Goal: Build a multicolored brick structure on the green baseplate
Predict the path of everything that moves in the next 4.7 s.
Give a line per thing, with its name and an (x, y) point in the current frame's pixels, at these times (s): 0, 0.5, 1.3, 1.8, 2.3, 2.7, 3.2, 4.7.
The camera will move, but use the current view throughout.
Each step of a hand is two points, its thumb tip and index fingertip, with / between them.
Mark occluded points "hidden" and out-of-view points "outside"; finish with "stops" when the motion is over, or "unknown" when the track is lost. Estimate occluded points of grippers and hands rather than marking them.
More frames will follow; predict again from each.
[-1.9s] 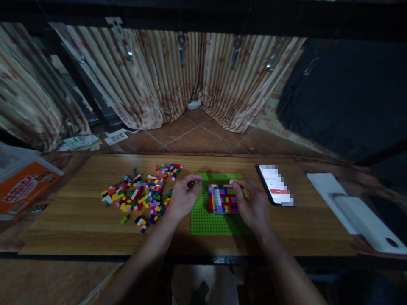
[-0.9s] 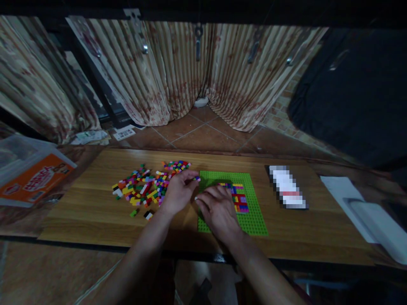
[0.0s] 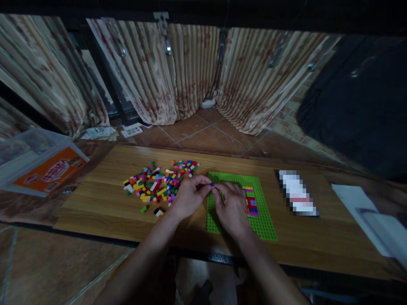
left hand: (211, 188)/(215, 189) (212, 188)/(213, 189) (204, 183)/(207, 184) (202, 185)/(208, 182) (209, 192)/(215, 187) (201, 191)/(207, 190) (169, 187)/(177, 181) (176, 186)/(183, 188)
right hand: (214, 190)/(211, 188) (215, 189)/(212, 190) (209, 195)/(208, 199) (206, 197)/(205, 203) (215, 190)/(213, 189) (208, 193)/(208, 192) (198, 195)/(196, 193) (195, 193)/(194, 191)

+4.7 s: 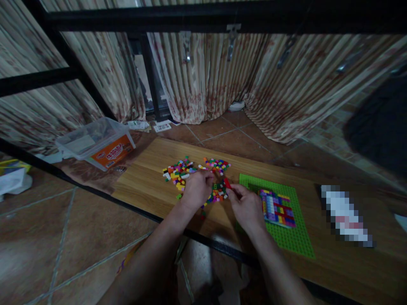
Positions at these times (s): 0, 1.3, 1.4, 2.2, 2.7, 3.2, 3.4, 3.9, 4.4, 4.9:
small white, black and yellow brick stack: hidden (195, 206) (195, 205) (200, 201) (205, 194) (212, 188) (212, 189) (214, 188) (211, 187) (217, 186)
left hand: (210, 180)/(215, 183) (191, 177)/(197, 180) (191, 177)/(197, 181) (193, 202)/(198, 203) (198, 194)/(201, 197) (210, 190)/(210, 195) (209, 190)/(210, 194) (214, 191)/(214, 195) (210, 189)/(214, 195) (214, 191)/(221, 184)
right hand: (229, 189)/(226, 188) (191, 211)/(194, 203) (193, 208)/(194, 204) (200, 205)/(200, 200) (209, 198)/(207, 195) (216, 192)/(213, 193) (218, 191)/(215, 193) (219, 192)/(215, 194) (221, 191)/(219, 189) (221, 189)/(216, 188)

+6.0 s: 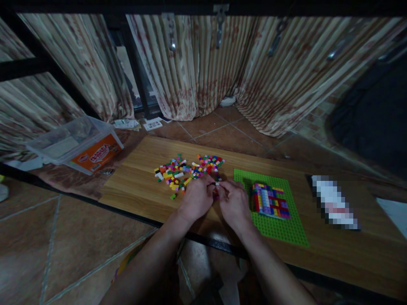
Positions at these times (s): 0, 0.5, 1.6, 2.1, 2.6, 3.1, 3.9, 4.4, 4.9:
left hand: (211, 186)/(217, 188) (207, 184)/(212, 183) (162, 172)/(165, 169) (209, 174)/(208, 180) (221, 183)/(216, 184) (207, 178)/(208, 181) (171, 172)/(177, 171) (166, 179)/(168, 176) (166, 178)/(168, 176)
right hand: (219, 186)/(214, 187) (217, 187)/(216, 186) (219, 186)/(217, 188) (218, 183)/(215, 177) (218, 183)/(214, 185) (218, 184)/(216, 186) (216, 185)/(215, 186) stops

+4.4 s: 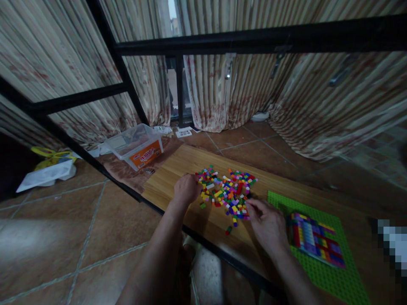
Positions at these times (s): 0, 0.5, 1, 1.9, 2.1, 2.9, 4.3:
yellow brick: hidden hidden (240, 196) (249, 192) (250, 193) (248, 194) (250, 199)
small green brick: hidden hidden (244, 199) (255, 197) (257, 198) (253, 199) hidden
left hand: (198, 186)/(199, 183) (198, 185)/(200, 183) (241, 200)/(245, 201) (250, 198)/(248, 203) (252, 198)/(249, 204) (245, 199)/(246, 206) (249, 202)/(250, 209)
right hand: (247, 204)/(244, 205) (247, 204)/(244, 205) (248, 204)/(241, 197) (257, 199)/(251, 198) (260, 197)/(256, 199) (256, 204)/(250, 202) (256, 201)/(249, 199)

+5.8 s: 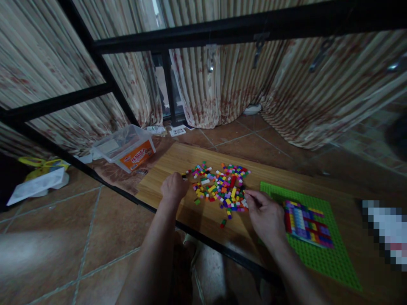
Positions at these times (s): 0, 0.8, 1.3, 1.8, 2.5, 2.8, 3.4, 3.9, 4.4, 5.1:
small black and yellow brick piece: (184, 175) (184, 175) (184, 175) (184, 175) (184, 175) (184, 175) hidden hidden hidden (240, 190)
left hand: (187, 182)/(184, 184) (237, 192)/(238, 198) (237, 193)/(239, 196) (235, 191)/(238, 194) (237, 191)/(240, 194) (227, 184)/(225, 188) (183, 175)/(180, 176) (181, 175)/(181, 173) (190, 179)/(189, 178) (243, 195)/(243, 192)

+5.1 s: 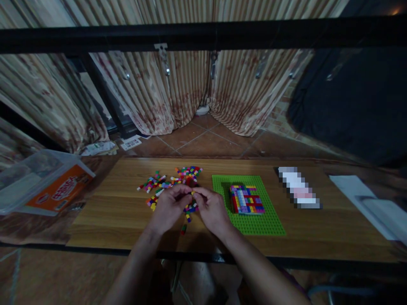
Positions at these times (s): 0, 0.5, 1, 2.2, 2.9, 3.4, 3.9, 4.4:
left hand: (193, 197)/(194, 194) (191, 196)/(193, 194) (168, 195)/(175, 192) (155, 199)/(157, 196) (160, 201)/(170, 190) (166, 196)/(173, 194) (171, 192)/(175, 192) (173, 192)/(176, 193)

